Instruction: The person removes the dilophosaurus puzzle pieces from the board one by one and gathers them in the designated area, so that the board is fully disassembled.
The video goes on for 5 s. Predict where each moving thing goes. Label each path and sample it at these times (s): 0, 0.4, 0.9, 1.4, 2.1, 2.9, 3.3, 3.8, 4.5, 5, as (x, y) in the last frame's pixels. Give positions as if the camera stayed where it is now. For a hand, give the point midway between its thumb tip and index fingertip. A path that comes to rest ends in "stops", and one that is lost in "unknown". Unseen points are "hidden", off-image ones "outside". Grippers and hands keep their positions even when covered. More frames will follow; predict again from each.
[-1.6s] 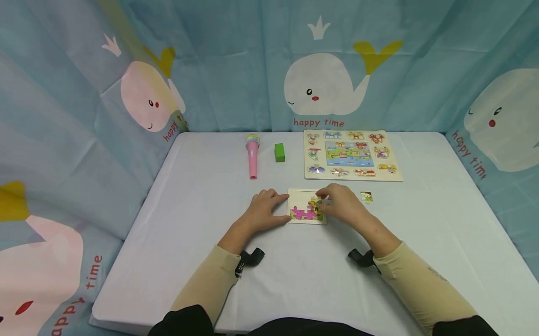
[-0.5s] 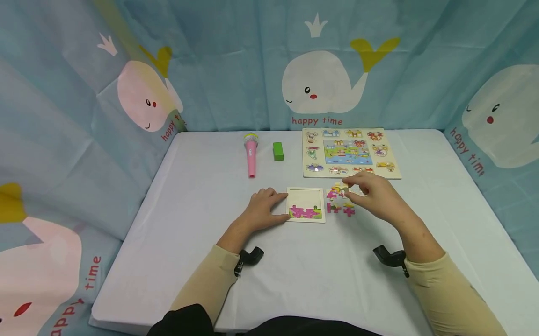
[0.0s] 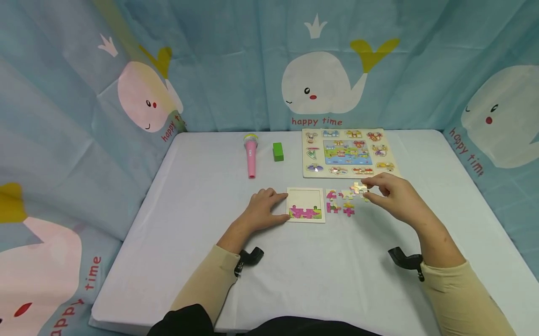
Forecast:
yellow and green jigsaw piece: (358, 188) (368, 195) (368, 206) stops
right hand: (359, 191) (372, 198) (370, 207) (367, 210) (359, 198) (328, 195) (305, 201) (292, 211) stops

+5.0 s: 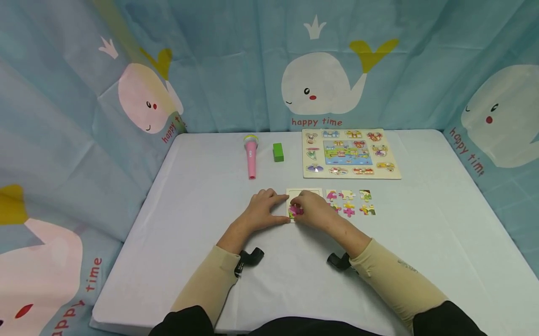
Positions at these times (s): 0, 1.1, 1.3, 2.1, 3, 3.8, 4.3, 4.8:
pink corner jigsaw piece: (296, 211) (315, 203) (324, 202) (334, 220) (334, 224) stops
right hand: (288, 213) (311, 206) (319, 206) (330, 223) (330, 226) (314, 211) (302, 214) (302, 216)

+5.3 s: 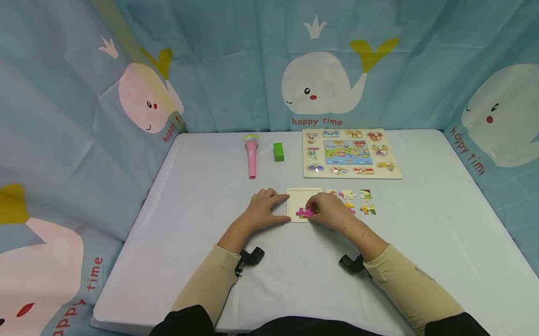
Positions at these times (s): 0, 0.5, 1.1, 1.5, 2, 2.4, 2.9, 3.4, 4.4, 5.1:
magenta edge jigsaw piece: (305, 214) (305, 214) (308, 210) (319, 208) (344, 212) (354, 220) (353, 227) stops
right hand: (303, 216) (302, 216) (306, 214) (320, 210) (346, 214) (354, 223) (353, 231) (348, 225) (312, 213) (311, 215)

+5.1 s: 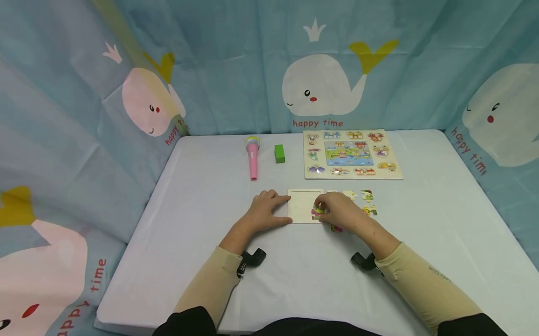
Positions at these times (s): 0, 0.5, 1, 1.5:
green and pink jigsaw piece: (317, 213) (319, 213) (349, 212) (368, 215)
right hand: (312, 216) (314, 215) (341, 214) (364, 219)

